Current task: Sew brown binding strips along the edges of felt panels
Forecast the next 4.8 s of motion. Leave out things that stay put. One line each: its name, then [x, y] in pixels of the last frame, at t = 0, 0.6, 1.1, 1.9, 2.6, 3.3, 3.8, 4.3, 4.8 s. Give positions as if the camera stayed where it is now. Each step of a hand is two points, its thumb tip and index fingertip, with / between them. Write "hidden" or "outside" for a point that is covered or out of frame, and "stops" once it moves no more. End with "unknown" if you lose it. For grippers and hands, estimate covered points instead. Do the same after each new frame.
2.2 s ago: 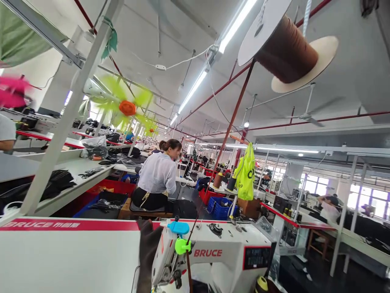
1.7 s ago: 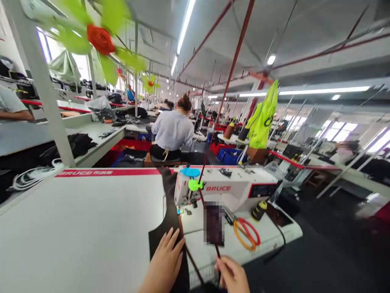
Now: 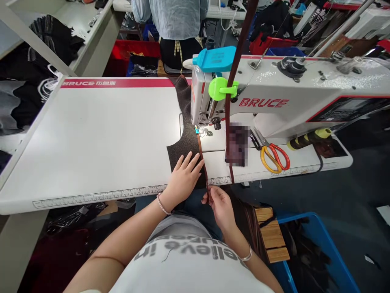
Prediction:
dark brown felt panel: [186, 148] [184, 146] [184, 147] [183, 143] [184, 141] [184, 140] stops
left hand: [199, 173]/[205, 161] [196, 172]/[200, 161] [200, 177]/[200, 163] [197, 175]/[199, 161] [194, 172]/[197, 161] [194, 176]/[200, 165] stops
right hand: [211, 187]/[206, 189] [202, 192]/[199, 196] [203, 192]/[203, 202] [204, 187]/[201, 193] [205, 185]/[199, 188] stops

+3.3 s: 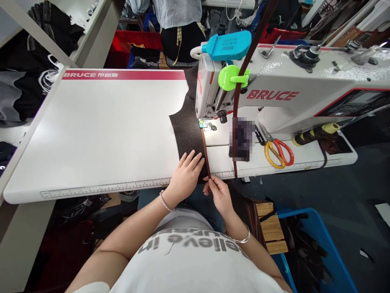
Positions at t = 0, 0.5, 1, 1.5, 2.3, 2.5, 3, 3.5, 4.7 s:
dark brown felt panel: [188, 134] [188, 133] [188, 132] [188, 131] [188, 128] [188, 126] stops

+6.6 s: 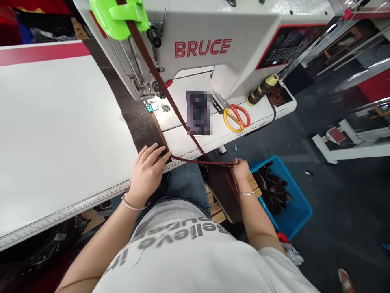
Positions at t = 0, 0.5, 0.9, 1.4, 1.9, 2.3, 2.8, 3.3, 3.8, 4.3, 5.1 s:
dark brown felt panel: [135, 114] [133, 111] [128, 108] [127, 108] [126, 107] [125, 106] [123, 103] [120, 98] [118, 93] [115, 87] [112, 82]
brown binding strip: [198, 161] [190, 168] [176, 160] [168, 158] [168, 156] [169, 155] [169, 154] [169, 154] [169, 153] [168, 152] [162, 137]
left hand: [160, 162]/[171, 153] [159, 161]/[171, 153] [158, 162]/[170, 153] [161, 163]/[166, 151] [160, 162]/[165, 153] [159, 160]/[164, 151] [158, 154]/[161, 143] [157, 150]/[158, 137] [155, 143]/[155, 129] [152, 136]/[153, 122] [151, 136]/[152, 122]
right hand: [236, 159]/[233, 161] [219, 173]/[218, 166] [180, 172]/[179, 165] [171, 169]/[170, 174] [171, 168]/[170, 173] [172, 166]/[170, 171] [172, 165]/[170, 170] [172, 165]/[170, 169] [173, 164]/[170, 169] [173, 164]/[170, 168] [160, 147]/[159, 133]

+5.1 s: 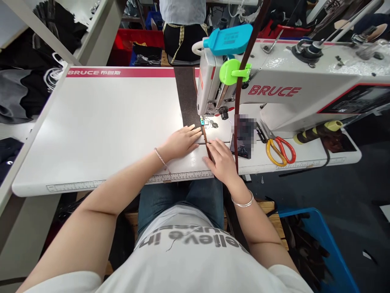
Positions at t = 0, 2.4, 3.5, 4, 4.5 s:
dark brown felt panel: [188, 100] hidden [173, 101] [144, 130] [126, 169]
brown binding strip: [208, 149] [205, 145] [201, 139] [200, 141] [201, 145]
right hand: [204, 156]/[205, 145] [200, 155]/[202, 143] [201, 158]/[201, 149] [204, 156]/[200, 152] [207, 161]/[202, 155]

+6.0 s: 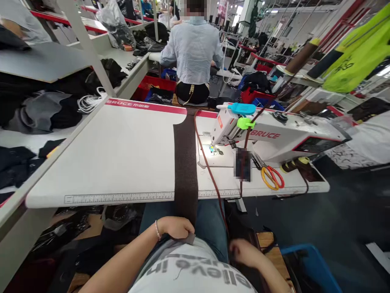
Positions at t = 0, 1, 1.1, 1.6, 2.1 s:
dark brown felt panel: [186, 169] [171, 161] stops
brown binding strip: hidden [197, 166] [195, 169] [188, 180] [184, 184]
left hand: [181, 237]/[184, 240] [187, 213]/[192, 212] [192, 187]/[196, 188] [191, 161]/[188, 160] [180, 165]/[185, 166]

